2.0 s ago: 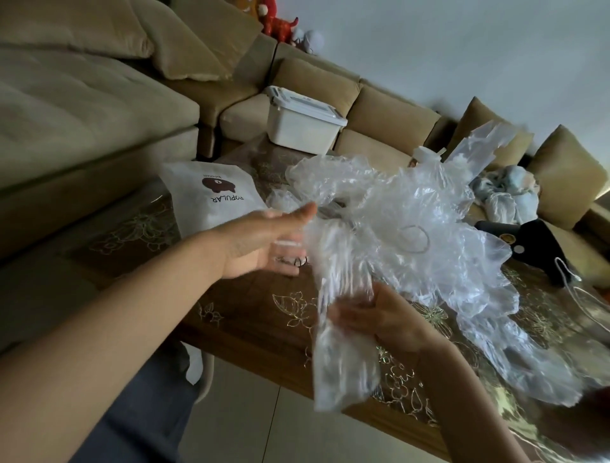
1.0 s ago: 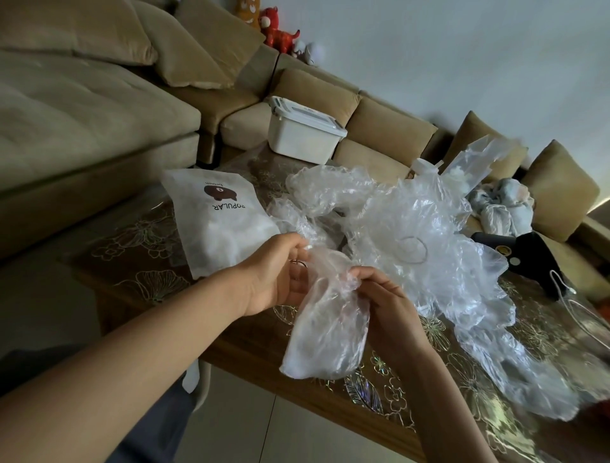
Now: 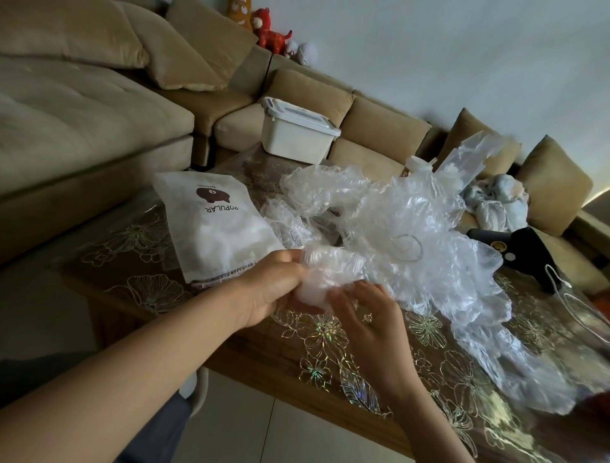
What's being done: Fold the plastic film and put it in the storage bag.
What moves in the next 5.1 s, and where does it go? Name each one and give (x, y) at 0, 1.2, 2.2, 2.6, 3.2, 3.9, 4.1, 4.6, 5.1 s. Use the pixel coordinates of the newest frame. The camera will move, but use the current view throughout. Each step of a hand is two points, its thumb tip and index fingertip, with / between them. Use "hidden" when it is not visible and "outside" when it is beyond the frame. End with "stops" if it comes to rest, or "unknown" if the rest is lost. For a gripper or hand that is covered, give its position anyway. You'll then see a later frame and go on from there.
clear plastic film cover: (329, 274) (327, 290) (289, 292) (285, 293) (239, 259) hidden hidden hidden hidden
clear plastic film cover: hidden (303, 243) (303, 243) (303, 243) (303, 243) (303, 243) (306, 243) (367, 282) (388, 303)
white drawstring storage bag with bear print: (215, 227) (215, 227) (215, 227) (214, 215) (215, 211) (220, 218) (215, 207) (221, 213) (221, 213)
left hand: (322, 278)/(329, 270) (303, 284)/(317, 273) (239, 267)/(241, 240) (215, 250)/(221, 247) (222, 222)/(232, 204) (229, 265)/(232, 237) (226, 251)/(226, 228) (340, 333)/(355, 259) (353, 261)/(353, 270)
right hand: (329, 291)/(320, 302) (333, 299)/(333, 287) (284, 292)/(292, 277) (286, 292)/(293, 289) (236, 263)/(238, 249) (299, 275)/(305, 250) (304, 264)/(303, 262) (366, 302)/(366, 301) (405, 306)/(387, 306)

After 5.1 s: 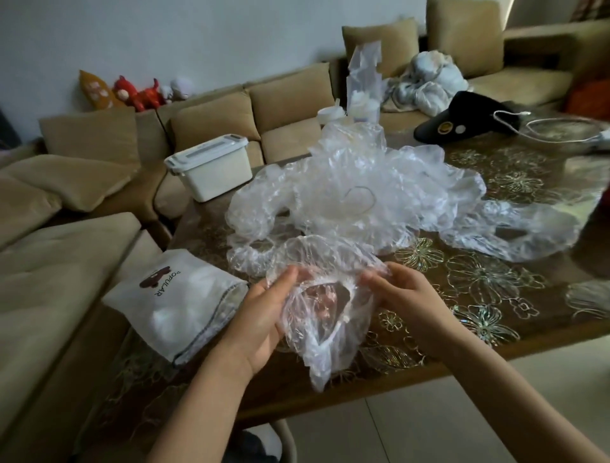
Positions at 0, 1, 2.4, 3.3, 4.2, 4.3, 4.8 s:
clear plastic film cover: (324, 301) (318, 314) (319, 308) (329, 331) (333, 315) (331, 314) (333, 310)
left hand: (298, 268)/(308, 271) (274, 290)/(272, 320) (269, 275)/(270, 288) (318, 332)/(304, 294) (300, 329)/(303, 326) (291, 315)/(295, 324) (291, 298)/(279, 305)
right hand: (361, 275)/(356, 278) (347, 283)/(366, 293) (367, 265)/(365, 267) (351, 334)/(336, 285) (369, 312)/(367, 320) (371, 296)/(378, 310) (372, 278)/(384, 277)

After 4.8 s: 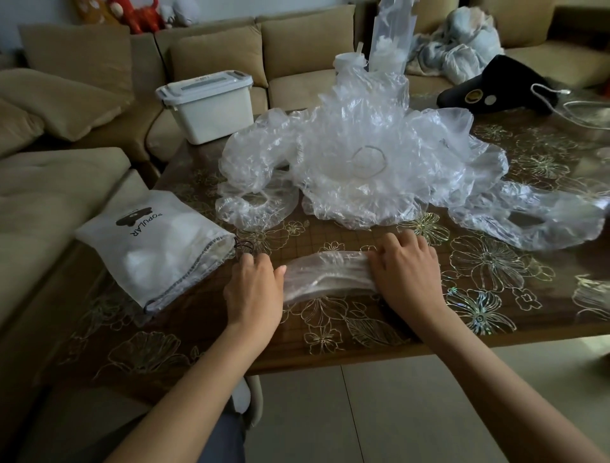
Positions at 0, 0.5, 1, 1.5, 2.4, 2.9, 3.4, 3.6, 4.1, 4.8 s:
clear plastic film cover: (327, 274) (321, 268) (291, 305) (295, 324) (289, 266) (298, 256) (297, 210) (301, 220) (307, 218) (308, 221)
left hand: (282, 256)/(268, 262) (268, 218)/(297, 235) (238, 228)/(262, 260) (250, 234)/(264, 261) (279, 234)/(278, 234) (261, 193)/(290, 212) (291, 183)/(294, 175) (302, 196)/(303, 187) (303, 205)/(306, 198) (292, 200)/(304, 203)
right hand: (373, 246)/(385, 246) (345, 226)/(340, 182) (338, 362)/(344, 366) (279, 314)/(274, 308) (290, 225)/(285, 224) (311, 214)/(298, 219) (304, 183)/(299, 190) (301, 202)/(296, 198) (317, 195)/(310, 194) (323, 207)/(310, 204)

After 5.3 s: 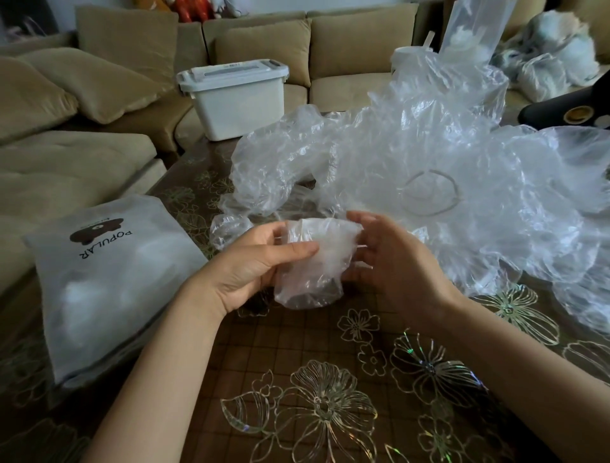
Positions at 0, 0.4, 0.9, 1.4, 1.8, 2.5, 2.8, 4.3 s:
clear plastic film cover: (316, 261) (339, 255) (329, 263) (320, 262) (297, 293) (202, 370) (129, 317) hidden
clear plastic film cover: (257, 216) (257, 216) (257, 216) (257, 216) (257, 216) (257, 216) (257, 216) (254, 288)
white drawstring storage bag with bear print: (114, 284) (114, 284) (114, 284) (114, 284) (114, 284) (101, 276) (67, 277) (117, 273)
left hand: (316, 253)/(320, 231) (329, 263)/(331, 230) (305, 239)/(327, 240) (311, 259)/(315, 236) (234, 261)/(226, 238) (89, 312)/(103, 276) (21, 284)/(46, 241) (170, 219)/(284, 254)
right hand: (351, 224)/(333, 219) (341, 256)/(336, 241) (340, 264)/(346, 269) (344, 248)/(331, 234) (312, 294)/(310, 290) (219, 372)/(219, 343) (134, 330)/(143, 320) (218, 391)/(193, 381)

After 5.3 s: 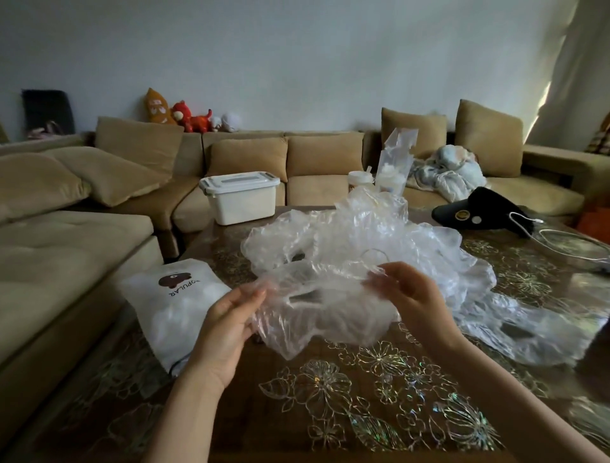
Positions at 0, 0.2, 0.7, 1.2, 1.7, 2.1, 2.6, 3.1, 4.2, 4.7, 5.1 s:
clear plastic film cover: (322, 305) (341, 316) (333, 389) (334, 382) (341, 388) (335, 385) (327, 361) (332, 358) (317, 351) (329, 361) (297, 351)
left hand: (268, 294)/(275, 286) (287, 322)/(292, 320) (329, 352)/(320, 320) (308, 348)/(295, 319) (324, 362)/(306, 327) (323, 441)/(320, 417) (289, 346)/(295, 364) (299, 325)/(283, 319) (280, 291)/(267, 307) (249, 274)/(249, 284) (272, 315)/(270, 317)
right hand: (371, 280)/(365, 277) (391, 311)/(390, 314) (340, 362)/(335, 325) (365, 368)/(370, 321) (369, 381)/(359, 328) (367, 426)/(354, 402) (362, 354)/(374, 371) (362, 329)/(374, 333) (374, 395)/(367, 402) (296, 360)/(298, 358) (275, 318)/(273, 326)

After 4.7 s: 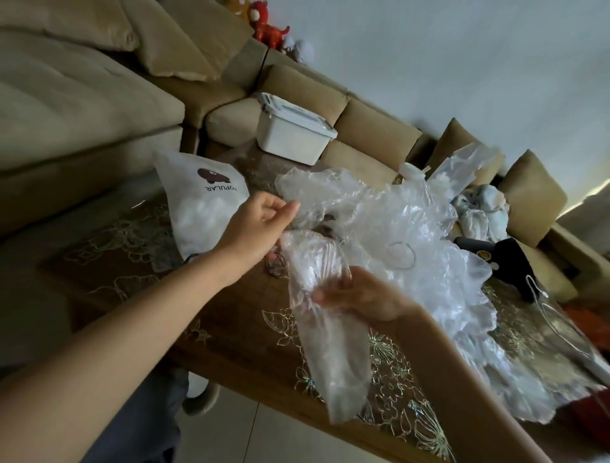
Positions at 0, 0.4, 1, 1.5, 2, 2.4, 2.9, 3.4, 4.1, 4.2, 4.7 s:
clear plastic film cover: (329, 320) (298, 296) (311, 317) (319, 294) (305, 287) (304, 276) (316, 276) (307, 282) (287, 278) (283, 278) (251, 268)
white drawstring storage bag with bear print: (204, 202) (204, 202) (204, 202) (204, 202) (204, 202) (204, 202) (204, 202) (204, 202) (215, 204) (215, 203) (226, 201)
left hand: (307, 203)/(294, 213) (306, 253)/(301, 254) (315, 248)/(320, 272) (313, 272)/(309, 261) (294, 235)/(312, 269) (308, 265)/(302, 252) (303, 281)/(302, 270) (299, 281)/(298, 269) (230, 251)/(232, 213) (225, 246)/(229, 212) (236, 211)/(246, 188)
right hand: (310, 304)/(312, 304) (307, 258)/(298, 263) (331, 276)/(308, 273) (313, 272)/(308, 266) (322, 286)/(320, 280) (336, 265)/(321, 246) (320, 277)/(314, 266) (315, 301)/(313, 298) (287, 273)/(288, 272) (284, 272)/(284, 270) (244, 262)/(248, 263)

